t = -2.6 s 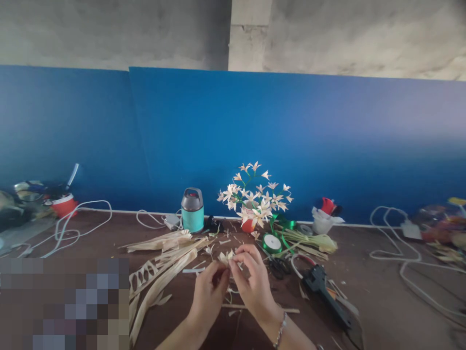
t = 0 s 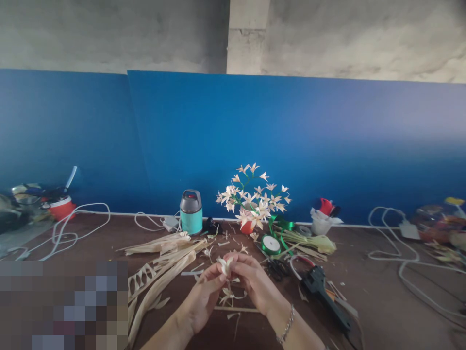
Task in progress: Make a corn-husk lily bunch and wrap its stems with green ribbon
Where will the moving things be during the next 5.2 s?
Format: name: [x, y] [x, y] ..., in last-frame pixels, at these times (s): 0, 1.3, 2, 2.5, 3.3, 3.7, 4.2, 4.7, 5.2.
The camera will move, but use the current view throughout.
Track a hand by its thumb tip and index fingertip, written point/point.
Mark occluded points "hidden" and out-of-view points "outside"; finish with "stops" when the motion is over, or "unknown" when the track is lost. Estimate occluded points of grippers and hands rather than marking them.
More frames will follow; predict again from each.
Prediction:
pale corn-husk lily blossom: [226, 265] [209, 249] [209, 248] [220, 259] [224, 259] [221, 258] [207, 247] [212, 253] [226, 260]
star-shaped corn-husk flower piece: [228, 296] [221, 297] [250, 247] hidden hidden hidden hidden hidden hidden
left hand: [226, 276]/[229, 275] [210, 258]/[211, 260] [210, 257]/[211, 258] [220, 270]/[221, 273] [232, 271]/[230, 273] [226, 266]/[226, 271] [213, 256]/[212, 260] [218, 262]/[217, 268] [231, 274]/[229, 281]
right hand: [229, 265]/[227, 266] [241, 296]/[235, 299] [258, 246]/[254, 250] [227, 261]/[223, 261] [228, 263]/[227, 265] [231, 259]/[224, 261] [242, 277]/[239, 276] [251, 256]/[249, 250] [234, 262]/[229, 262]

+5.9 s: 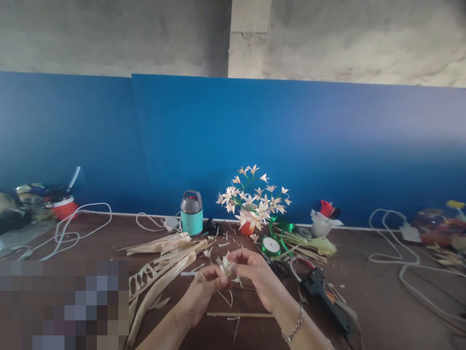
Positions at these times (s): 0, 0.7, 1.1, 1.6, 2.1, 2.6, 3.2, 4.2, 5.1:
pale corn-husk lily blossom: [226, 266] [231, 265] [229, 261] [224, 257] [224, 256] [225, 256] stops
black hot glue gun: [321, 295] [321, 295] [321, 295] [318, 294] [261, 282] [245, 291] stops
left hand: [229, 280]/[226, 285] [228, 269]/[227, 273] [226, 269]/[224, 276] [225, 268]/[226, 275] [222, 265]/[222, 272] [223, 266]/[224, 274] stops
right hand: [230, 266]/[229, 260] [236, 265]/[233, 259] [254, 259]/[251, 255] [327, 306]/[326, 297] [256, 285]/[254, 285] [245, 299]/[242, 297] [244, 302]/[239, 300] [249, 299]/[241, 294] [251, 299]/[245, 299]

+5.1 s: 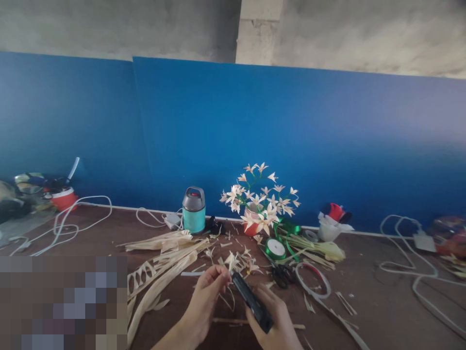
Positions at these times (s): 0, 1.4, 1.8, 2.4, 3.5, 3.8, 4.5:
pale corn-husk lily blossom: [232, 262] [232, 262] [241, 281] [186, 232] [203, 241] [203, 241] [214, 249]
black hot glue gun: [253, 301] [254, 301] [278, 277] [319, 301] [325, 308] stops
small corn-husk petal: hidden hidden hidden [198, 287] hidden hidden [216, 249]
left hand: [230, 272]/[228, 279] [229, 271]/[228, 280] [237, 285]/[232, 293] [191, 243]/[190, 244] [202, 249]/[199, 257] [202, 249]/[200, 258] [213, 255]/[211, 262]
right hand: [255, 306]/[249, 306] [253, 305]/[249, 308] [261, 284]/[262, 295] [336, 316]/[328, 296] [202, 284]/[200, 278] [203, 285]/[196, 277] [223, 254]/[216, 248]

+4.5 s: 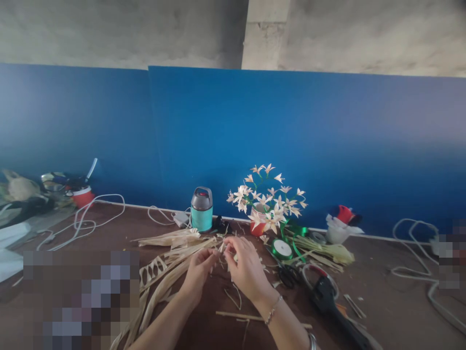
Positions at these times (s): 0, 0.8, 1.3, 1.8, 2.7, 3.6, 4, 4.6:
left hand: [221, 252]/[218, 259] [221, 254]/[221, 261] [222, 255]/[222, 262] [221, 254]/[220, 263] [225, 258]/[223, 268] [228, 260]/[226, 264] stops
right hand: [231, 251]/[224, 245] [231, 251]/[226, 244] [231, 250]/[225, 244] [228, 249]/[228, 242] [231, 248]/[233, 253] stops

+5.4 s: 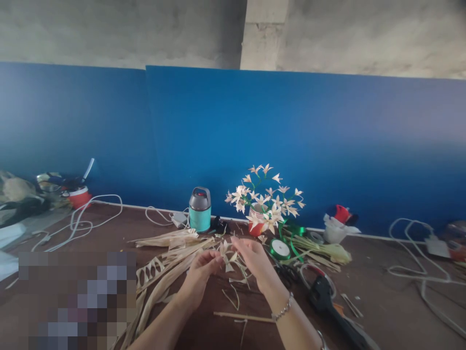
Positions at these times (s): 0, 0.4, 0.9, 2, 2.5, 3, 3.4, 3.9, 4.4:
pale corn-husk lily blossom: [224, 249] [222, 249] [222, 250] [228, 254] [239, 263] [232, 256] [233, 260] stops
black hot glue gun: [328, 304] [328, 304] [328, 304] [328, 304] [328, 301] [269, 297] [256, 298] stops
left hand: [222, 258]/[221, 262] [220, 256]/[219, 261] [219, 259]/[216, 263] [226, 263]/[222, 270] [236, 272]/[235, 278] [229, 264]/[231, 271] [231, 267]/[236, 275] [233, 267]/[239, 278] [235, 269]/[234, 276]
right hand: [232, 239]/[233, 255] [229, 249]/[227, 257] [227, 256]/[226, 259] [307, 285]/[309, 290] [341, 313]/[337, 301] [265, 297]/[259, 294] [260, 304]/[248, 296] [260, 306]/[250, 298] [260, 307]/[253, 301]

